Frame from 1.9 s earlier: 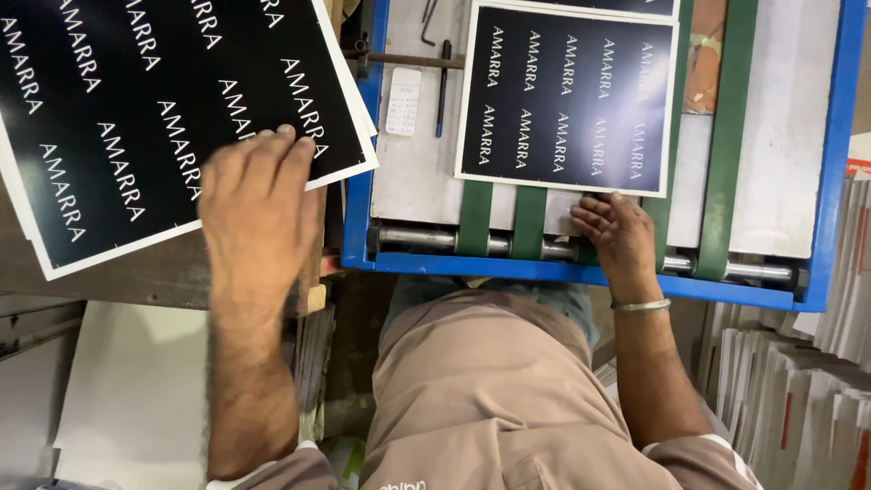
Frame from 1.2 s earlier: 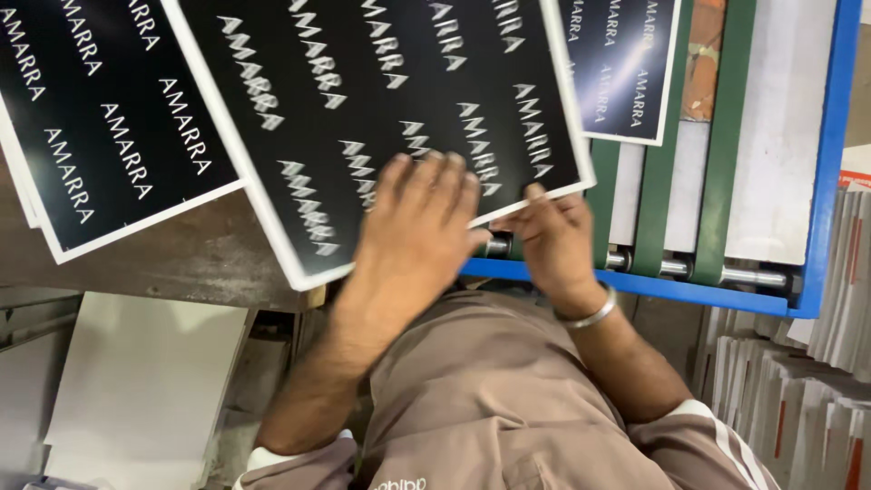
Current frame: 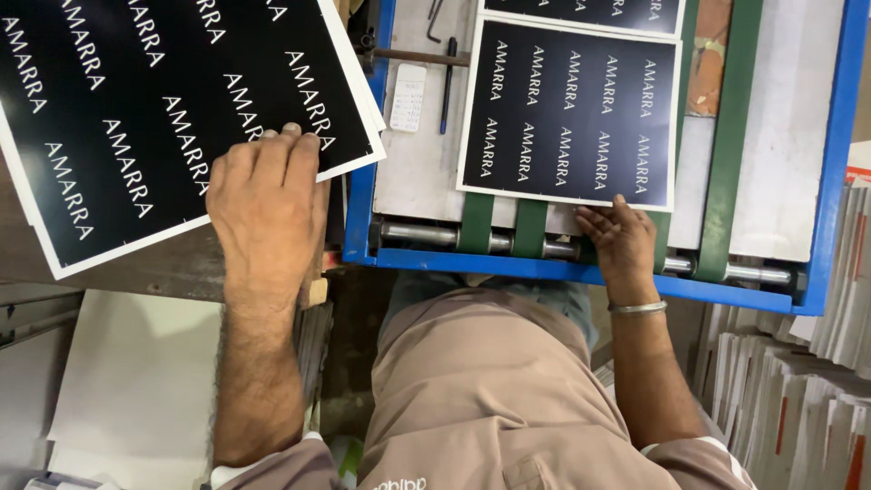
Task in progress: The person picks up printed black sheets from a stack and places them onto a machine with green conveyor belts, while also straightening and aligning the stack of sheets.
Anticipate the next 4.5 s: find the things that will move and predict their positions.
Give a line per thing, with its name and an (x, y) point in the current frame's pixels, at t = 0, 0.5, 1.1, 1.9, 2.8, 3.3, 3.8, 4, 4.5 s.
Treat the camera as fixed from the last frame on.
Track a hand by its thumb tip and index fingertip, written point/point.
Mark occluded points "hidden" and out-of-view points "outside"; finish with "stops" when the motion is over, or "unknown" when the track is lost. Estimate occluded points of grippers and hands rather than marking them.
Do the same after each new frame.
black AMARRA printed sheet: (569, 112) (571, 45) (571, 45) (571, 45) hidden hidden hidden hidden hidden
black AMARRA printed sheet: (161, 84) (155, 86) (151, 92) (588, 122) (596, 63) (596, 63) (596, 63) (596, 63) hidden
black AMARRA printed sheet: hidden hidden (347, 124) (155, 83) (158, 84) (430, 83) (571, 138) (562, 130) (573, 85)
black AMARRA printed sheet: hidden hidden hidden hidden (352, 112) (352, 112) (150, 87) (161, 103) (168, 111)
left hand: (314, 166)/(312, 134) (300, 176)/(266, 136) (249, 158)/(241, 113) (295, 151)/(287, 119) (260, 159)/(258, 115) (450, 220)/(428, 161) (304, 147)/(300, 118) (315, 156)/(311, 134) (310, 174)/(303, 139)
right hand: (621, 197)/(609, 201) (594, 183)/(620, 151) (561, 160)/(576, 129) (643, 207)/(644, 215) (612, 174)/(602, 167) (568, 162)/(562, 168) (638, 217)/(635, 219) (630, 209)/(624, 207) (638, 173)/(618, 175)

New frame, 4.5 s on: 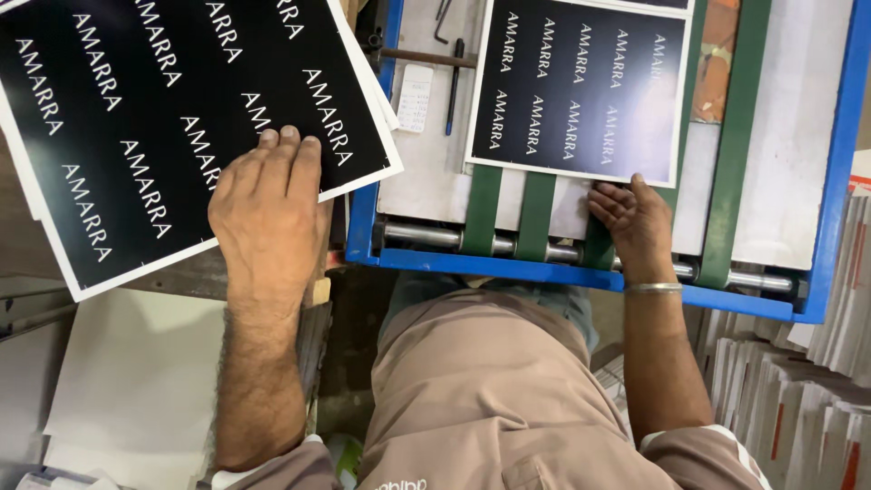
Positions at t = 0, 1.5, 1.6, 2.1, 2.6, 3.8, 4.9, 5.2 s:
black AMARRA printed sheet: (578, 88) (593, 18) (593, 18) hidden hidden hidden hidden hidden
black AMARRA printed sheet: (180, 106) (574, 140) (573, 124) (577, 83) (582, 34) (582, 34) hidden hidden
black AMARRA printed sheet: hidden (175, 82) (173, 82) (164, 88) (319, 97) (574, 111) (578, 2) (578, 2)
black AMARRA printed sheet: hidden hidden hidden hidden (66, 87) (185, 80) (177, 94) (164, 113)
left hand: (318, 173)/(311, 137) (305, 150)/(301, 127) (312, 155)/(303, 128) (319, 170)/(305, 128) (467, 211)/(467, 159) (325, 135)/(325, 132) (363, 185)/(344, 147) (357, 195)/(342, 150)
right hand: (641, 178)/(621, 179) (637, 224)/(635, 218) (636, 209)/(632, 201) (650, 171)/(625, 173) (521, 203)/(499, 182) (642, 202)/(632, 202) (583, 195)/(570, 188) (562, 192)/(549, 185)

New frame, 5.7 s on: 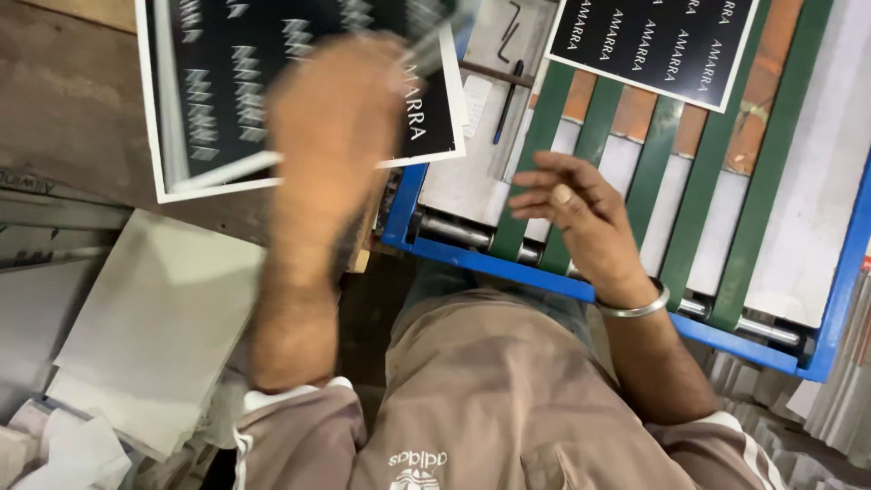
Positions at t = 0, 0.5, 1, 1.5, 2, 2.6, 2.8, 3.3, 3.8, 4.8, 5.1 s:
black AMARRA printed sheet: (279, 61) (631, 113) (633, 75) (693, 17) (693, 17) (693, 17) hidden hidden hidden hidden hidden
black AMARRA printed sheet: (415, 109) (287, 67) (296, 66) (300, 53) (572, 87) (624, 123) (633, 98) (697, 44) (697, 44) (697, 44) hidden
black AMARRA printed sheet: hidden hidden hidden hidden (277, 53) (290, 65) (295, 61) (280, 66) (552, 60) (661, 83) (683, 37)
black AMARRA printed sheet: hidden hidden hidden hidden hidden hidden hidden hidden (278, 54) (301, 61) (296, 59)
left hand: (392, 79)/(395, 71) (413, 184)/(393, 123) (401, 157)/(392, 121) (385, 152)/(386, 100) (447, 182)/(410, 115) (396, 153)/(400, 134) (397, 161)/(400, 133) (351, 156)/(355, 115) (490, 208)/(478, 151) (396, 155)/(401, 129) (391, 166)/(397, 131)
right hand: (560, 185)/(542, 161) (669, 196)/(667, 203) (662, 157)/(653, 158) (617, 182)/(604, 174) (667, 184)/(667, 185) (685, 229)/(678, 237) (686, 198)/(676, 201) (660, 187)/(651, 193) (613, 182)/(605, 179) (657, 195)/(649, 196) (651, 198)/(638, 195)

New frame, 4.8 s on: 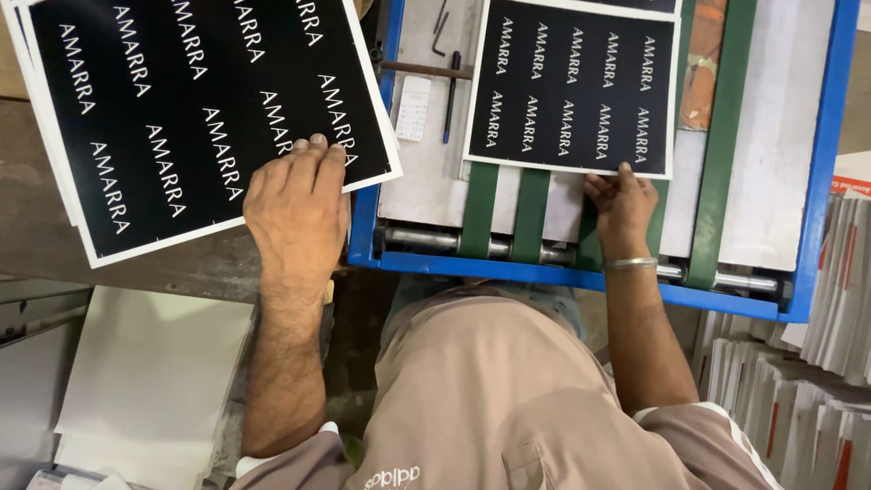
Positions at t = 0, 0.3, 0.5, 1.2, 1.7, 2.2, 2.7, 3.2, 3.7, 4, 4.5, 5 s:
black AMARRA printed sheet: (572, 88) (575, 46) (575, 46) (575, 46) (575, 46) hidden hidden hidden hidden hidden hidden hidden
black AMARRA printed sheet: (207, 95) (200, 95) (201, 89) (587, 106) (568, 124) (570, 79) (560, 45) (560, 45) (560, 45) (560, 45) hidden hidden
black AMARRA printed sheet: hidden hidden (368, 142) (188, 80) (204, 96) (199, 94) (183, 129) (142, 144) (426, 96) (591, 106) (570, 58) (641, 30)
black AMARRA printed sheet: hidden hidden hidden hidden hidden hidden hidden (321, 157) (321, 157) (194, 109) (206, 107) (205, 107)
left hand: (339, 173)/(338, 146) (336, 185)/(334, 149) (310, 167)/(316, 127) (326, 165)/(315, 122) (327, 177)/(329, 151) (346, 197)/(326, 151) (351, 195)/(332, 169) (265, 152)/(269, 132) (456, 220)/(445, 178) (316, 181)/(314, 147) (346, 189)/(328, 153) (312, 176)/(314, 148)
right hand: (627, 166)/(619, 167) (620, 171)/(608, 168) (579, 185)/(564, 177) (656, 183)/(652, 184) (628, 211)/(619, 212) (632, 168)/(619, 165) (589, 192)/(579, 186) (546, 188)/(532, 179) (574, 155)/(566, 145) (650, 185)/(653, 176) (622, 128)/(615, 131) (589, 137)/(578, 133)

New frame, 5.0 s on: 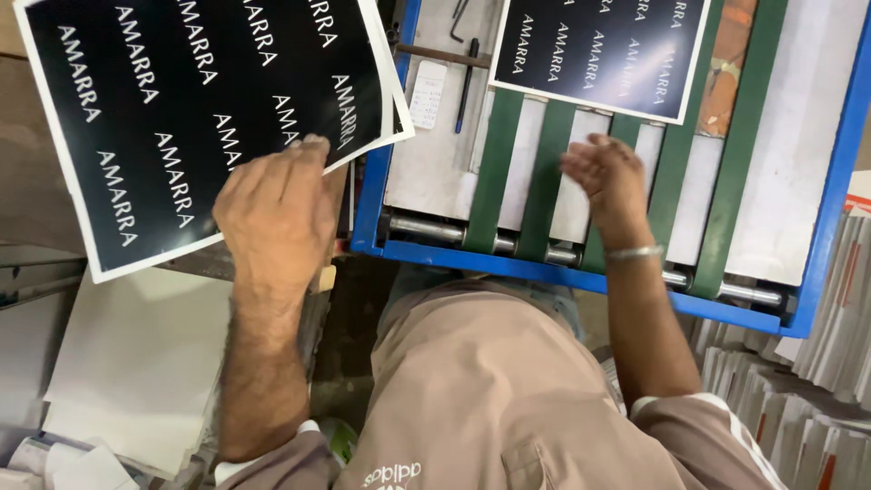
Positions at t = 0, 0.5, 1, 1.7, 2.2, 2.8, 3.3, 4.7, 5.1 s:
black AMARRA printed sheet: (211, 98) (518, 103) (593, 111) (628, 65) (628, 65) (628, 65) hidden hidden hidden
black AMARRA printed sheet: hidden (206, 70) (203, 73) (199, 77) (424, 89) (579, 135) (587, 85) (618, 13) (618, 13)
black AMARRA printed sheet: hidden hidden hidden hidden (138, 93) (206, 77) (214, 74) (594, 103) (588, 115)
left hand: (319, 169)/(322, 141) (432, 202)/(403, 143) (337, 152)/(344, 131) (302, 178)/(302, 139) (482, 220)/(466, 161) (341, 152)/(348, 134) (352, 154)/(354, 132) (327, 148)/(330, 113) (336, 152)/(339, 126)
right hand: (603, 138)/(590, 133) (614, 159)/(607, 154) (640, 200)/(635, 202) (636, 159)/(621, 157) (561, 168)/(553, 166) (632, 222)/(633, 222) (639, 163)/(632, 166) (656, 189)/(655, 195) (636, 211)/(629, 211)

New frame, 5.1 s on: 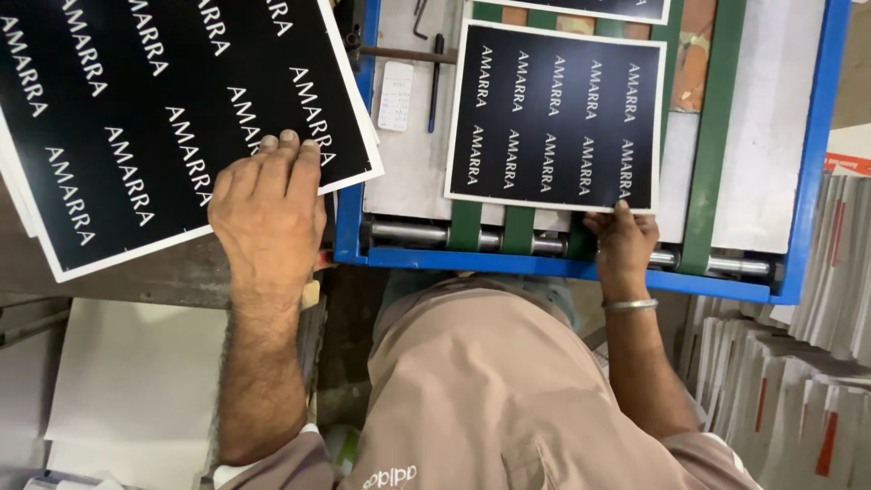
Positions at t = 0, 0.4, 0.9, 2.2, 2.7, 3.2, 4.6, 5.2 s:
black AMARRA printed sheet: (555, 116) (560, 72) (578, 13) (578, 13) hidden hidden hidden hidden
black AMARRA printed sheet: (166, 95) (170, 98) (134, 84) (567, 98) (573, 39) (573, 39) (573, 39) hidden
black AMARRA printed sheet: hidden hidden (340, 119) (166, 96) (168, 95) (151, 83) (564, 66) (566, 21)
black AMARRA printed sheet: hidden hidden hidden hidden hidden (331, 133) (176, 106) (172, 103)
left hand: (310, 168)/(310, 142) (309, 172)/(310, 149) (264, 180)/(251, 133) (297, 176)/(299, 141) (304, 178)/(299, 144) (272, 150)/(259, 109) (306, 167)/(304, 132) (311, 189)/(298, 133)
right hand: (622, 201)/(615, 202) (622, 145)/(614, 149) (601, 166)/(590, 163) (628, 172)/(625, 179) (627, 158)/(620, 156) (536, 188)/(525, 167) (629, 143)/(618, 142) (612, 119)/(607, 119)

